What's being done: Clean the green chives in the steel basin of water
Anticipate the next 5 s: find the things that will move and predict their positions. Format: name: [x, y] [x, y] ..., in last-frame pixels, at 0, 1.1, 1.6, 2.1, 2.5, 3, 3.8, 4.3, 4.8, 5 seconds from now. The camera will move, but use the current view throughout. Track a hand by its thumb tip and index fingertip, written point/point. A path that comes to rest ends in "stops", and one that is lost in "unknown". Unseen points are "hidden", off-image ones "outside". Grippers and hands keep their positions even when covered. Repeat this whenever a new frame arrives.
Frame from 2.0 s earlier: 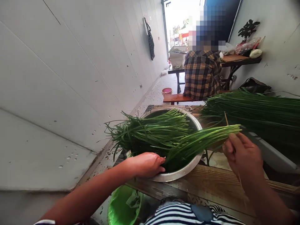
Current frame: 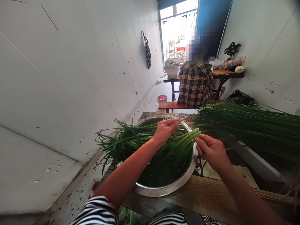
bunch of green chives on a skewer: [176, 151] [177, 151] [178, 153] [176, 156] [171, 162] stops
single chive stalk: [163, 129] [164, 130] [173, 136] hidden hidden hidden hidden hidden hidden hidden
left hand: [181, 122]/[182, 121] [183, 123]/[184, 121] [190, 134]/[193, 134] [152, 178]/[149, 171] [168, 139]/[168, 139] [179, 132]/[181, 134] [182, 134]/[183, 134] [182, 134]/[184, 134] [182, 135]/[184, 135] [184, 137]/[186, 137]
right hand: [194, 138]/[201, 148] [194, 139]/[197, 147] [196, 139]/[193, 136] [199, 149]/[204, 159] [194, 154]/[197, 164] [191, 149]/[191, 154] [193, 149]/[195, 158] [193, 149]/[195, 159] stops

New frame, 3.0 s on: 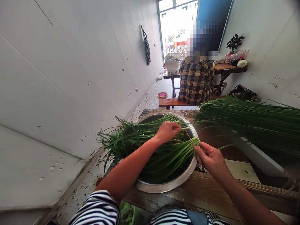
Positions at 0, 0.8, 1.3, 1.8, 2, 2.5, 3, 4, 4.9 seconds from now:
bunch of green chives on a skewer: [173, 156] [173, 156] [173, 157] [173, 157] [173, 157] [180, 154] [173, 156] [175, 153] [176, 153]
left hand: [180, 129]/[182, 131] [183, 131]/[184, 131] [183, 131]/[185, 131] [184, 132]/[185, 131] [185, 134]/[187, 134] [189, 157]/[189, 152] [148, 164]/[146, 156] [184, 129]/[185, 127] [185, 129]/[186, 128]
right hand: [193, 145]/[192, 150] [195, 145]/[196, 154] [194, 146]/[197, 156] [195, 145]/[198, 157] [195, 146]/[198, 157] [206, 147]/[205, 150] [199, 145]/[201, 154] [197, 143]/[192, 143] [197, 145]/[193, 146]

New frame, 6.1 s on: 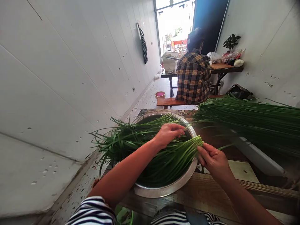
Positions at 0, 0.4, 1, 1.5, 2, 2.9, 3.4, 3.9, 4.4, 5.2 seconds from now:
bunch of green chives on a skewer: [174, 156] [175, 157] [176, 158] [189, 153] [174, 157] [174, 158] [175, 158] [176, 159] stops
single chive stalk: [166, 134] [167, 135] [171, 141] hidden hidden hidden hidden hidden hidden hidden
single chive stalk: hidden hidden hidden hidden hidden [167, 134] [170, 135] [170, 136] [170, 136] [173, 141]
left hand: [185, 131]/[186, 130] [185, 132]/[187, 130] [188, 137]/[193, 138] [186, 166]/[184, 159] [166, 160]/[167, 147] [187, 132]/[186, 131] [190, 133]/[189, 133] [190, 133]/[189, 132] [189, 133]/[188, 133] [191, 138]/[194, 139]
right hand: [197, 147]/[195, 151] [196, 147]/[199, 156] [197, 146]/[196, 151] [209, 147]/[212, 153] [197, 148]/[196, 152] [199, 149]/[195, 151] [198, 149]/[193, 150] [199, 149]/[197, 154] stops

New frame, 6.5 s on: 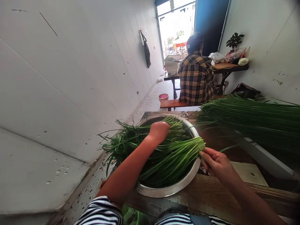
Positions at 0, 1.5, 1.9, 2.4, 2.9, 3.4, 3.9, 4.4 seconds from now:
left hand: [169, 132]/[167, 133] [186, 132]/[187, 132] [186, 132]/[188, 132] [186, 132]/[188, 132] [188, 135]/[191, 134] [174, 125]/[175, 124] [176, 129]/[175, 126] [174, 123]/[175, 124]
right hand: [199, 151]/[202, 162] [198, 151]/[201, 161] [198, 151]/[202, 163] [199, 151]/[202, 163] [199, 151]/[202, 164] [199, 151]/[198, 155] [199, 151]/[200, 158] [199, 151]/[198, 158]

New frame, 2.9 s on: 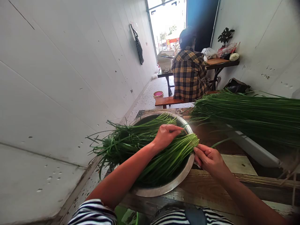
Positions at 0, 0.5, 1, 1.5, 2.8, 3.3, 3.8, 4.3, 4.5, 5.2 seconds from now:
left hand: [181, 131]/[185, 131] [168, 123]/[169, 122] [170, 127]/[170, 124] [168, 120]/[169, 121] [181, 129]/[182, 128] [181, 130]/[183, 129] [183, 131]/[184, 129] [183, 131]/[184, 129] [183, 131]/[184, 129] [183, 127]/[183, 128]
right hand: [193, 147]/[196, 159] [192, 147]/[192, 151] [193, 147]/[194, 153] [192, 147]/[193, 153] [193, 147]/[194, 155] [193, 147]/[196, 156] stops

